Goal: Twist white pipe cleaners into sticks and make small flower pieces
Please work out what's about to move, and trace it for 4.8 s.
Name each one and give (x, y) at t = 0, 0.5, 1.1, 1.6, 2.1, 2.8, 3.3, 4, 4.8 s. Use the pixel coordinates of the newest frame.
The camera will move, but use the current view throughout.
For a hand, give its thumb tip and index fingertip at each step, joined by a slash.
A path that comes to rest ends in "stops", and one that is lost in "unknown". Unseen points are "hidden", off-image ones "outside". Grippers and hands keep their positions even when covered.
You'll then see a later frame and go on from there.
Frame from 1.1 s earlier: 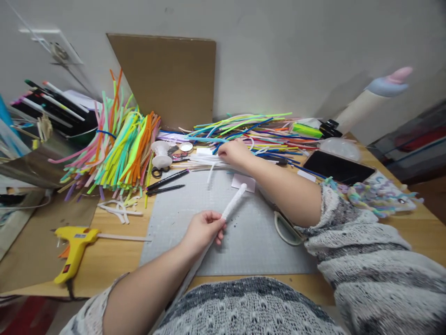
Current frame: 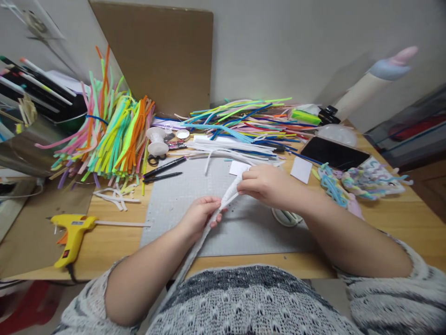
twisted white pipe cleaner stick: (213, 217) (215, 215) (225, 212) (267, 277) (246, 247) (278, 312) (271, 292) (249, 233) (255, 251)
single white pipe cleaner: (238, 191) (235, 190) (241, 204) (267, 269) (253, 248) (274, 286) (274, 295) (274, 305) (247, 232)
left hand: (226, 203)/(226, 206) (228, 204)/(227, 209) (232, 211)/(227, 214) (262, 287)/(265, 297) (249, 265)/(248, 259) (265, 313)/(265, 323) (270, 305)/(266, 302) (255, 238)/(250, 239) (269, 264)/(259, 265)
right hand: (241, 190)/(241, 193) (237, 191)/(242, 192) (248, 206)/(251, 209) (269, 265)/(271, 266) (265, 266)/(257, 260) (285, 303)/(274, 293) (283, 301)/(266, 284) (258, 240)/(250, 233) (249, 239)/(240, 229)

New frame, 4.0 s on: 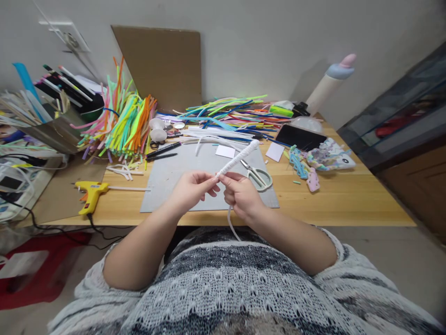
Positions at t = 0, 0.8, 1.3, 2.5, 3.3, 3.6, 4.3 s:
twisted white pipe cleaner stick: (217, 177) (219, 186) (212, 180) (211, 182) (210, 172) (213, 167) (195, 164)
single white pipe cleaner: (230, 219) (217, 179) hidden (215, 189) (216, 178) (217, 174) (218, 173)
left hand: (220, 180)/(219, 185) (223, 186)/(220, 194) (215, 180)/(212, 187) (212, 184)/(211, 186) (213, 173)/(210, 181) (218, 167)/(215, 171) (199, 162)/(198, 167)
right hand: (219, 176)/(218, 178) (217, 181)/(212, 177) (220, 185)/(215, 187) (218, 195)/(218, 202) (215, 180)/(215, 182) (221, 181)/(215, 180) (293, 175)/(300, 163)

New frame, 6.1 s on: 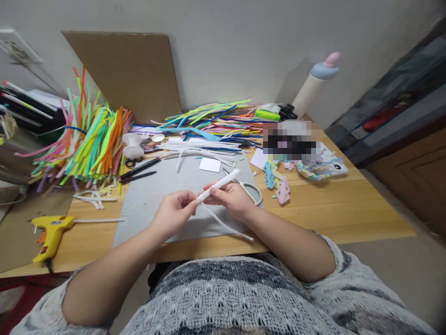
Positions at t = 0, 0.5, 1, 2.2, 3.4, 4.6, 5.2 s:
twisted white pipe cleaner stick: (198, 199) (192, 204) (191, 209) (196, 224) (170, 202) (166, 204) (183, 201)
single white pipe cleaner: (224, 225) (218, 226) (225, 239) (227, 206) (204, 208) (220, 164) (206, 156)
left hand: (201, 201)/(197, 208) (195, 206)/(189, 214) (195, 209)/(188, 217) (202, 225)/(196, 231) (172, 206)/(170, 212) (169, 205)/(173, 207) (189, 197)/(188, 198)
right hand: (211, 188)/(205, 187) (220, 178)/(213, 180) (221, 175)/(211, 181) (215, 211)/(217, 212) (217, 220)/(215, 225) (216, 160)/(215, 150) (186, 198)/(190, 201)

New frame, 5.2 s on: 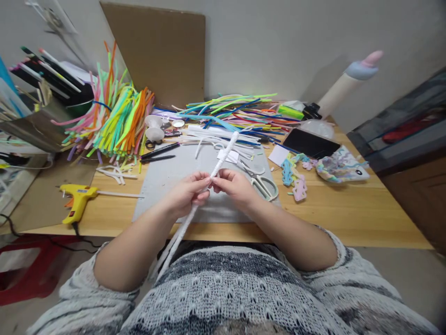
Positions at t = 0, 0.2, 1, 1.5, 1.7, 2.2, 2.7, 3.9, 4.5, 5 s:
twisted white pipe cleaner stick: (208, 182) (210, 183) (216, 184) (217, 181) (217, 179) (188, 154) (197, 151) stops
small yellow star flower: hidden hidden hidden hidden hidden hidden hidden (296, 158) (307, 145) (225, 180)
left hand: (215, 179)/(212, 181) (215, 182)/(214, 183) (227, 183)/(226, 178) (228, 183)/(222, 181) (225, 180)/(224, 179) (219, 155)/(216, 158) (222, 152)/(221, 152) (215, 178)/(219, 175) (218, 182)/(223, 179) (229, 184)/(227, 182)
right hand: (212, 180)/(214, 184) (215, 179)/(214, 184) (229, 174)/(229, 187) (224, 181)/(222, 188) (222, 183)/(216, 186) (217, 183)/(211, 185) (219, 189)/(212, 189) (293, 162)/(294, 160) (310, 147)/(312, 148) (230, 182)/(231, 182)

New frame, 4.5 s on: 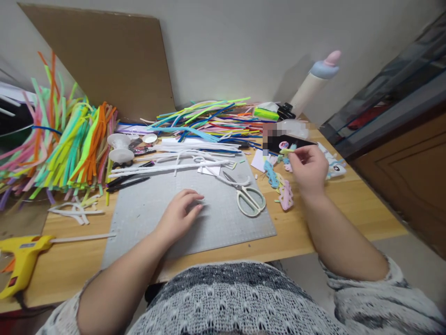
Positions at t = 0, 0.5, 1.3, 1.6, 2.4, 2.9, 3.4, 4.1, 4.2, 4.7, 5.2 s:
small yellow star flower: (286, 152) (207, 205) (190, 200) (188, 203) (182, 201) (182, 203) (181, 201) (186, 205) (187, 208) (178, 203) (175, 203)
small blue flower: hidden hidden hidden hidden hidden hidden hidden (287, 165) (286, 164) (198, 206) (202, 197)
pink pipe cleaner piece: (286, 196) (286, 196) (286, 196) (286, 196) (286, 192) (279, 190) (279, 194) stops
left hand: (201, 205)/(205, 200) (212, 208)/(210, 205) (187, 200)/(187, 206) (186, 202)/(184, 207) (185, 201)/(182, 197) (186, 207)/(183, 197) (187, 204)/(183, 194) (186, 208)/(191, 203) (185, 205)/(189, 204) (179, 200)/(177, 195) (201, 214)/(205, 206)
right hand: (289, 154)/(292, 155) (212, 208)/(214, 206) (251, 182)/(241, 181) (282, 173)/(280, 175) (288, 180)/(292, 170) (286, 190)/(290, 187) (290, 180)/(293, 180) (286, 182)/(287, 181) (290, 180)/(290, 177) (209, 208)/(200, 204) (220, 183)/(211, 166)

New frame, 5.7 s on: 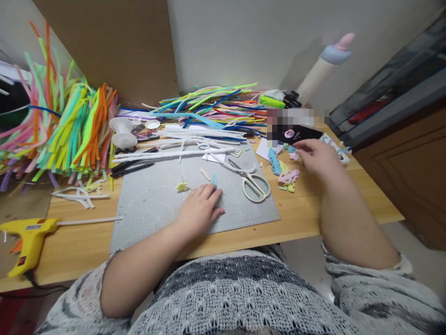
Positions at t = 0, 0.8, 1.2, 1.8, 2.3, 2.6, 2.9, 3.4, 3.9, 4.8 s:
small yellow flower: (270, 144) (270, 144) (270, 140) (271, 134) (233, 169) (211, 173) stops
pastel braided pipe cleaner wreath: (334, 151) (334, 151) (334, 151) (334, 151) (334, 151) (334, 151) (334, 151) (334, 151) (334, 151) (316, 157)
left hand: (223, 210)/(223, 192) (220, 209)/(221, 193) (221, 209)/(220, 193) (220, 211)/(222, 195) (219, 208)/(220, 192) (221, 209)/(222, 188) (228, 220)/(232, 197) (226, 218)/(228, 195) (219, 205)/(218, 187) (219, 206)/(219, 189)
right hand: (299, 152)/(294, 146) (276, 144)/(270, 145) (253, 147)/(256, 136) (273, 127)/(272, 124) (231, 160)/(229, 160) (246, 136)/(241, 134) (260, 145)/(261, 142) (258, 133)/(254, 134) (270, 143)/(267, 141) (308, 146)/(306, 146)

